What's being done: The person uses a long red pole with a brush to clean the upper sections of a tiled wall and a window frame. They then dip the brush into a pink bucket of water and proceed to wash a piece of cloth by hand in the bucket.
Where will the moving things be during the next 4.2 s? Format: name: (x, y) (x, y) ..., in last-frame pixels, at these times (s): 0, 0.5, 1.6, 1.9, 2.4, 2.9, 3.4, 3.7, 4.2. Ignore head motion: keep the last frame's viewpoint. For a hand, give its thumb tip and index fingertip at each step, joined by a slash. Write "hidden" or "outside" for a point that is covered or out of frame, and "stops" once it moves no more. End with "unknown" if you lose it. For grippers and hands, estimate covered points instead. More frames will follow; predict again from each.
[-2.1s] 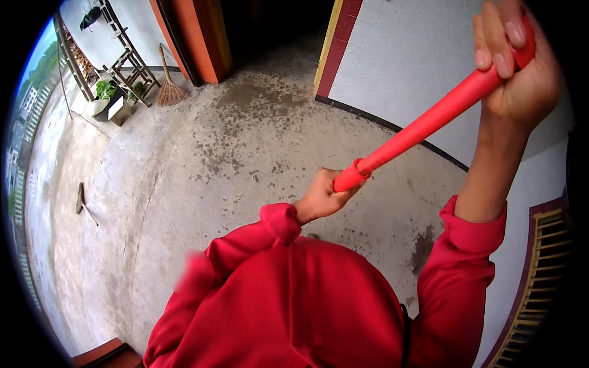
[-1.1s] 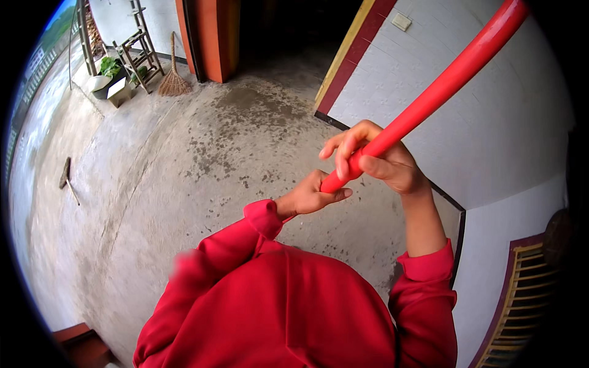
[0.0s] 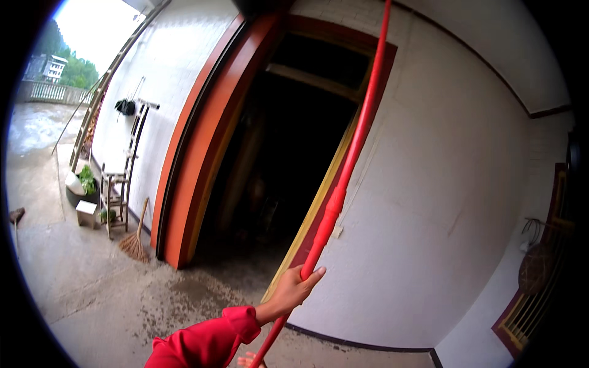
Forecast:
long red pole with brush head: (341, 189) (355, 161) (320, 119) (265, 115) (307, 125) (267, 134) (271, 137) (249, 131) (292, 114)
left hand: (325, 270)/(312, 285) (265, 310)/(262, 289) (235, 266)/(235, 267) (234, 276)/(230, 276) (216, 241)/(216, 243) (220, 296)/(217, 299) (192, 288)/(193, 286) (187, 285)/(189, 285) (226, 219)/(227, 227)
right hand: (249, 361)/(247, 360) (256, 316)/(258, 326) (317, 137)/(313, 142) (263, 130)/(265, 137) (309, 137)/(310, 142) (251, 156)/(253, 161) (245, 165)/(248, 172) (228, 164)/(229, 168) (290, 126)/(292, 131)

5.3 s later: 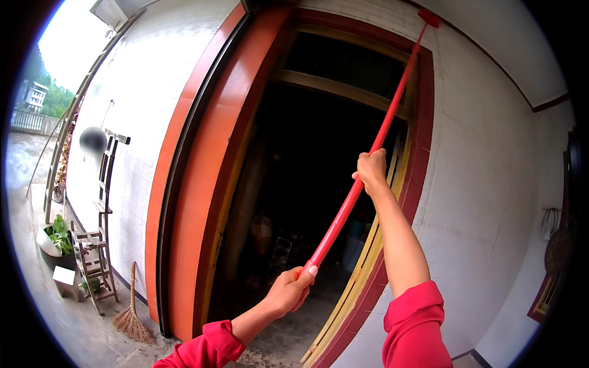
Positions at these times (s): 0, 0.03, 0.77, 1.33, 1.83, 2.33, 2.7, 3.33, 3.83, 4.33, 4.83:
long red pole with brush head: (384, 132) (379, 129) (343, 144) (318, 142) (263, 172) (333, 184) (335, 185) (419, 209) (389, 194) (424, 207) (420, 211)
left hand: (314, 268)/(310, 284) (311, 267)/(308, 284) (296, 340)/(296, 346) (277, 349)/(275, 360) outside outside outside outside outside outside outside
right hand: (364, 154)/(371, 153) (360, 153)/(367, 152) (317, 218)/(325, 213) (294, 216)/(302, 208) (232, 292)/(241, 285) (305, 259)/(304, 266) (307, 249)/(309, 258) (380, 276)/(379, 283) (382, 243)/(377, 243) (407, 289)/(393, 279) (400, 283)/(384, 278)

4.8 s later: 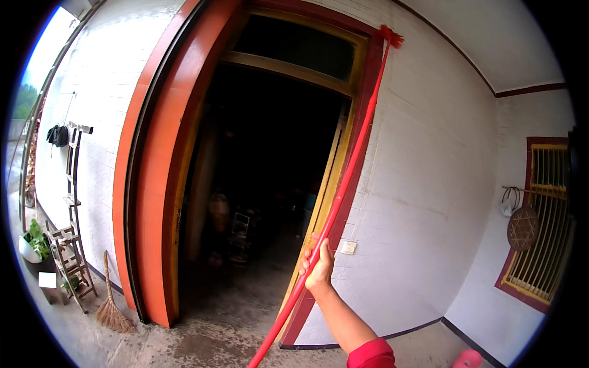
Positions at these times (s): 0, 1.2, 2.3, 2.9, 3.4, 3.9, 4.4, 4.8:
long red pole with brush head: (348, 177) (351, 187) (336, 221) (352, 236) (452, 268) (500, 286) (490, 276) (492, 253)
left hand: outside outside outside outside outside outside outside (423, 357)/(416, 363)
right hand: (328, 240)/(314, 236) (325, 234)/(329, 236) (259, 352)/(267, 350) outside outside (442, 365)/(447, 364) (451, 332)/(454, 331) (472, 287)/(474, 287)

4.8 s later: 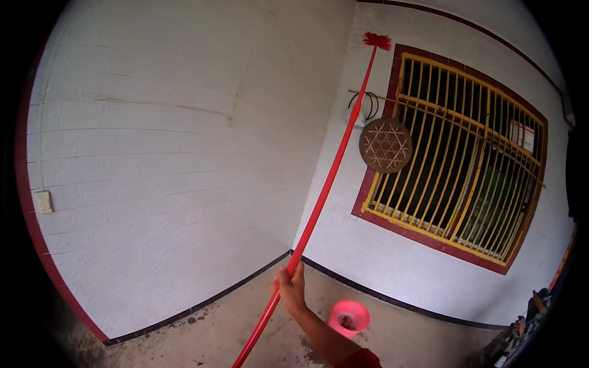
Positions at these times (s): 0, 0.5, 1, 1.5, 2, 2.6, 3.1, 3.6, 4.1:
long red pole with brush head: (328, 187) (340, 164) (343, 120) (335, 116) (335, 111) (343, 133) (344, 115) (326, 129) (324, 152)
left hand: outside (312, 265)/(313, 275) (326, 171)/(324, 183) (322, 159)/(321, 168) (323, 150)/(322, 159) (313, 210)/(312, 212) (318, 179)/(316, 188) (300, 205)/(299, 213) (276, 261)/(271, 266)
right hand: (281, 269)/(286, 267) (325, 207)/(323, 213) (339, 132)/(339, 138) (332, 123)/(334, 128) (331, 119)/(334, 122) (322, 173)/(323, 176) (330, 143)/(332, 147) (309, 166)/(311, 169) (280, 229)/(279, 232)

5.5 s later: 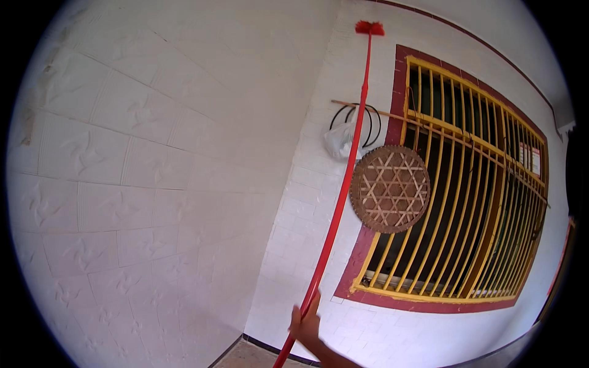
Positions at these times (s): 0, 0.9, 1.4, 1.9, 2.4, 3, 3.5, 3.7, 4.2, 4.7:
long red pole with brush head: (347, 182) (328, 115) (305, 146) (351, 122) (347, 119) (348, 130) (306, 168) (319, 182) (372, 154) (316, 173)
left hand: outside/(275, 365) (297, 203)/(297, 229) (263, 286)/(263, 304) (309, 217)/(306, 242) (321, 219)/(321, 247) (306, 229)/(306, 252) (264, 329)/(266, 343) outside (300, 317)/(298, 340) outside
right hand: (296, 303)/(321, 285) (315, 137)/(333, 125) (279, 214)/(298, 199) (334, 154)/(353, 140) (339, 148)/(353, 134) (329, 160)/(347, 145) (276, 257)/(298, 239) (278, 298)/(299, 279) (334, 223)/(344, 221) (260, 299)/(266, 296)

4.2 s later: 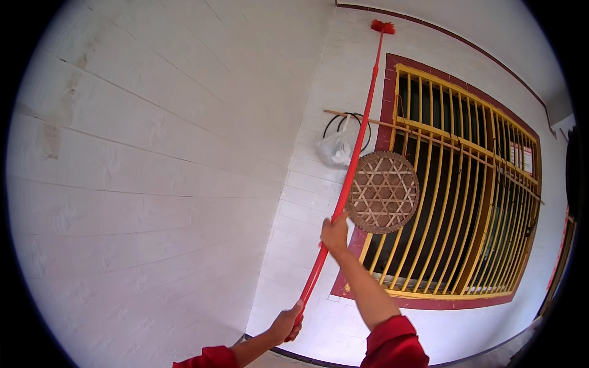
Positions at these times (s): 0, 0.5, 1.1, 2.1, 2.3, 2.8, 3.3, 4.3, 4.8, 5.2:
long red pole with brush head: (355, 158) (306, 177) (346, 223) (430, 221) (445, 207) (464, 193) (467, 184) hidden hidden (442, 351)
left hand: (297, 303)/(296, 324) outside outside unknown
right hand: (325, 219)/(334, 217) (261, 285)/(267, 283) (326, 343)/(319, 343) unknown

